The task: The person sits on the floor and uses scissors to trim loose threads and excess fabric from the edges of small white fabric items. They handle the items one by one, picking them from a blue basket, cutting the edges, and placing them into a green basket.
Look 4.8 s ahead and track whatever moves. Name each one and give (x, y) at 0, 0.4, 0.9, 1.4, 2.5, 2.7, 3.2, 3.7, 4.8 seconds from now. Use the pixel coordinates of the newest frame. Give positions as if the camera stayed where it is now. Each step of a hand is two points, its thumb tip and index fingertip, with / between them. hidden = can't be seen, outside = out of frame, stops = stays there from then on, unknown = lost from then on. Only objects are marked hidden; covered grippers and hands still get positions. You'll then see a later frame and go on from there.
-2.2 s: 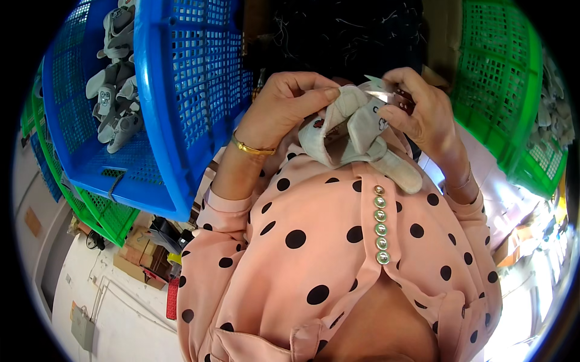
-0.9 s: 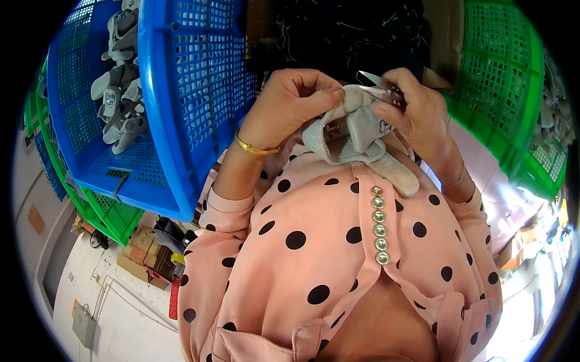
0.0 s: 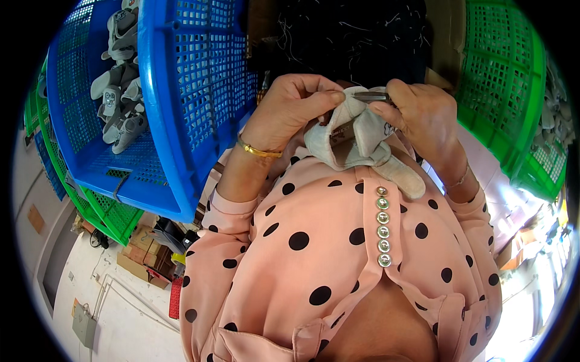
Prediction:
small metal thread scissors: (377, 96) (382, 90) (412, 31) (373, 77) (401, 78) (394, 93) (390, 90) (386, 93) (383, 86)
white fabric shoe upper with strap: (355, 132) (358, 131) (359, 128) (355, 121) (367, 91) (373, 90) (374, 92) (372, 94) (356, 93)
left hand: (341, 96)/(346, 97) (342, 95)/(348, 95) (346, 92)/(349, 94) (344, 83)/(349, 80) (340, 88)/(346, 79) (344, 101)/(351, 91) (359, 100)/(363, 85) (358, 95)/(365, 84) (313, 57)/(309, 48)
right hand: (368, 107)/(398, 105) (376, 101)/(396, 100) (409, 41)/(414, 29) (362, 88)/(372, 86) (383, 75)/(384, 72) (378, 97)/(374, 107) (371, 101)/(365, 100) (368, 101)/(367, 100) (371, 90)/(370, 70)

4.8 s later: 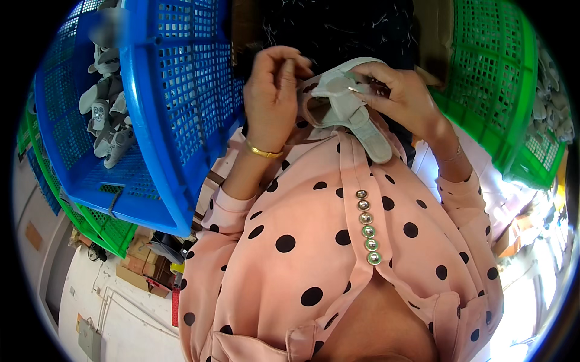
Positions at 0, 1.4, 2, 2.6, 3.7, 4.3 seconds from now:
small metal thread scissors: (372, 90) (417, 44) (438, 66) (453, 76) (394, 78) (388, 61)
white fabric shoe upper with strap: (344, 98) (348, 89) (372, 85) (381, 36) (345, 54) (349, 85)
left hand: (299, 64)/(295, 54) (325, 105)/(331, 96) (340, 69)/(338, 63) (364, 82)/(357, 41) (375, 118)/(379, 80) (355, 128)/(359, 97)
right hand: (359, 94)/(357, 74) (396, 45)/(396, 39) (407, 73)/(411, 70) (426, 55)/(437, 63) (386, 78)/(382, 48) (371, 55)/(370, 49)

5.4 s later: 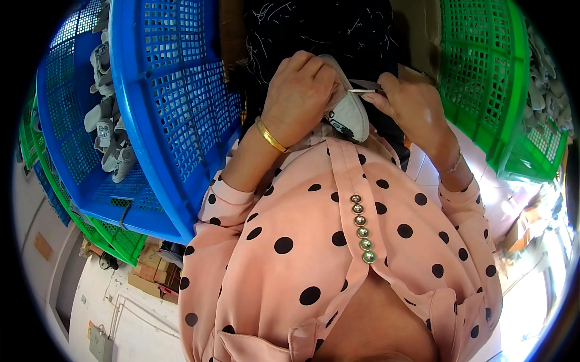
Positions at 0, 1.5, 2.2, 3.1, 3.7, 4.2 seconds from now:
small metal thread scissors: (367, 91) (417, 84) (392, 83) (390, 87) (384, 80) (385, 79)
white fabric shoe upper with strap: (344, 107) (363, 81) (350, 121) (348, 114) (357, 117) (357, 119)
left hand: (332, 83)/(333, 80) (331, 95)/(314, 69) (349, 90)/(353, 78) (358, 87)/(360, 83) (362, 90)/(362, 84) (362, 90)/(362, 83)
right hand: (366, 97)/(391, 95) (391, 85)/(392, 83) (389, 93)/(396, 92) (401, 95)/(416, 86) (412, 90)/(409, 86) (412, 98)/(411, 95)

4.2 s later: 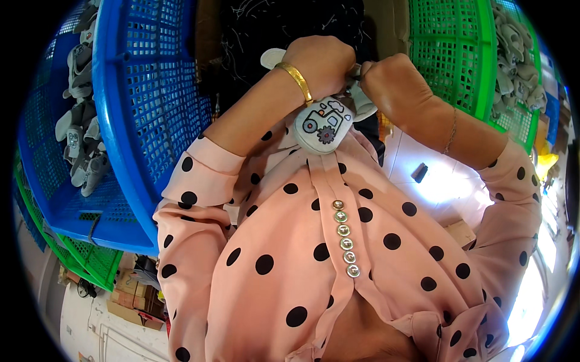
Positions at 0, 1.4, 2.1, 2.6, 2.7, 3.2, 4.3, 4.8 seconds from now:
small metal thread scissors: (357, 72) (359, 75) (367, 83) (379, 88) (382, 89) (363, 100) (369, 99) (374, 81)
white fabric shoe upper with strap: (332, 112) (331, 67) (334, 71) (330, 73) (335, 74) (339, 79) (342, 76) (337, 75)
left hand: (337, 82)/(336, 76) (326, 109)/(330, 93) (320, 119)/(334, 106) (323, 125)/(337, 112) (328, 124)/(340, 112) (335, 128)/(343, 118) (336, 140)/(340, 130) (335, 119)/(334, 114)
right hand: (385, 89)/(383, 86) (352, 81)/(353, 76) (356, 84)/(354, 83) (362, 85)/(368, 82) (366, 93)/(382, 89) (366, 110)/(391, 113) (377, 115)/(389, 114) (368, 92)/(388, 87)

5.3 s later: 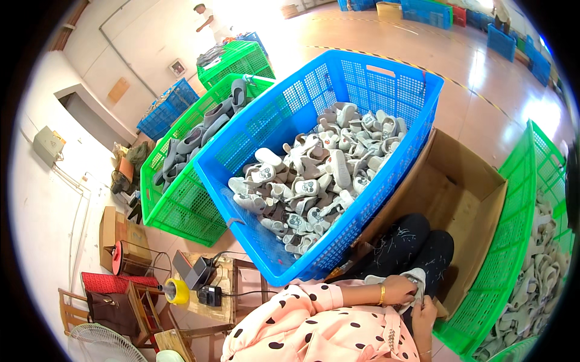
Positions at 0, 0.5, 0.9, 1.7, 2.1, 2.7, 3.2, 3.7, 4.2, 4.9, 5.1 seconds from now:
small metal thread scissors: (422, 301) (456, 291) (486, 278) (468, 271) (468, 256) (447, 272) (426, 286) (434, 292) (442, 297) (431, 297) (428, 292)
white fabric shoe upper with strap: (411, 285) (483, 265) hidden hidden hidden hidden hidden hidden hidden hidden hidden
white fabric shoe upper with strap: hidden hidden hidden hidden (345, 208) (408, 266) (409, 296) (413, 298) (418, 301) (408, 300) (406, 298)
left hand: (412, 299)/(409, 295) (378, 250)/(382, 253) (319, 218)/(323, 209) (335, 244)/(338, 241) (330, 238)/(332, 234) (397, 266)/(389, 265) (432, 259)/(429, 261) outside (416, 293)/(430, 271) (409, 295)/(419, 286) (412, 284)/(417, 281)
right hand: (418, 300)/(420, 307) (495, 293)/(489, 292) (494, 283)/(478, 271) (475, 267)/(459, 269) (471, 253)/(458, 256) (409, 278)/(420, 254) (416, 287)/(410, 289) (421, 292)/(413, 301) (434, 296)/(423, 308) (422, 297)/(412, 304) (419, 291)/(411, 298)

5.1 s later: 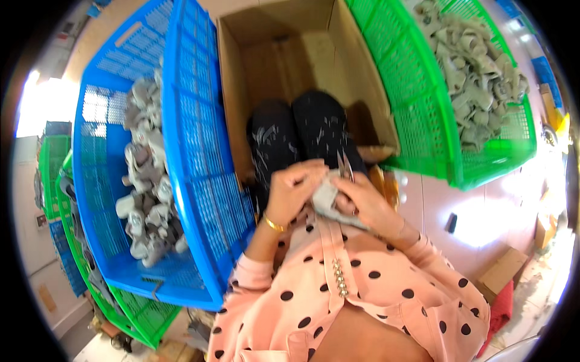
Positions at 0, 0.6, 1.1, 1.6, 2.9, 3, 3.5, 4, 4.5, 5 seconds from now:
small metal thread scissors: (345, 168) (341, 167) (332, 172) (347, 143) (352, 156) stops
white fabric shoe upper with strap: (330, 195) (325, 192) (327, 192) (331, 183) (339, 187) (339, 187) (339, 186) (339, 187) (338, 187) (332, 188)
left hand: (320, 177)/(323, 168) (319, 166)/(317, 163) (322, 163)/(318, 162) (332, 201)/(324, 163) (329, 186)/(324, 173) (328, 185)/(324, 173) (320, 179)/(319, 179) (315, 198)/(317, 188) (300, 165)/(306, 168) (324, 165)/(319, 184)
right hand: (335, 178)/(334, 192) (339, 178)/(352, 177) (331, 180)/(352, 177) (343, 156)/(344, 152) (339, 168)/(349, 165) stops

